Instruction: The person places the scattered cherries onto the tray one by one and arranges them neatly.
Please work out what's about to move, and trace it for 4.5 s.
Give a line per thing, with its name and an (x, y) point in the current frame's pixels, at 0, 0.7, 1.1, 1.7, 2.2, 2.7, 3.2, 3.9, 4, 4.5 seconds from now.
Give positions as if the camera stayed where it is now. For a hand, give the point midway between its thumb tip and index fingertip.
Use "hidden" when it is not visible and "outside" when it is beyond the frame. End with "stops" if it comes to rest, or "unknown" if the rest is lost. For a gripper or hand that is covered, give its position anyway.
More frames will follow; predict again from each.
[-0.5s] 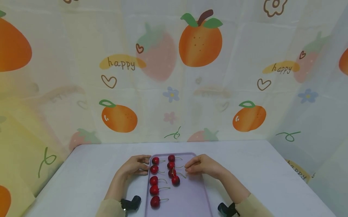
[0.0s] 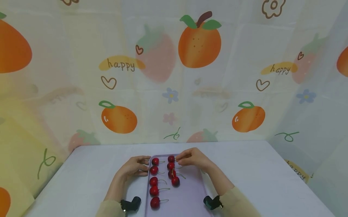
right hand: (174, 160) (169, 165) (170, 166) (175, 167) (180, 172) (182, 176) (185, 166) (201, 157) (201, 158) (199, 163)

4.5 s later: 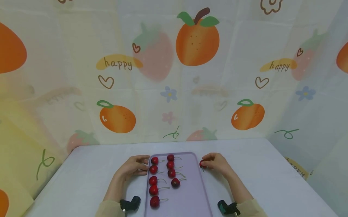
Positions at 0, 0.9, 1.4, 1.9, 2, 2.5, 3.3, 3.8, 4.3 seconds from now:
red cherry: (203, 164) (204, 159) (198, 154) (185, 163) (184, 166) (179, 184) (179, 196) stops
right hand: (199, 161) (199, 157) (194, 152) (183, 161) (180, 164) (175, 181) (178, 191) (177, 191) unknown

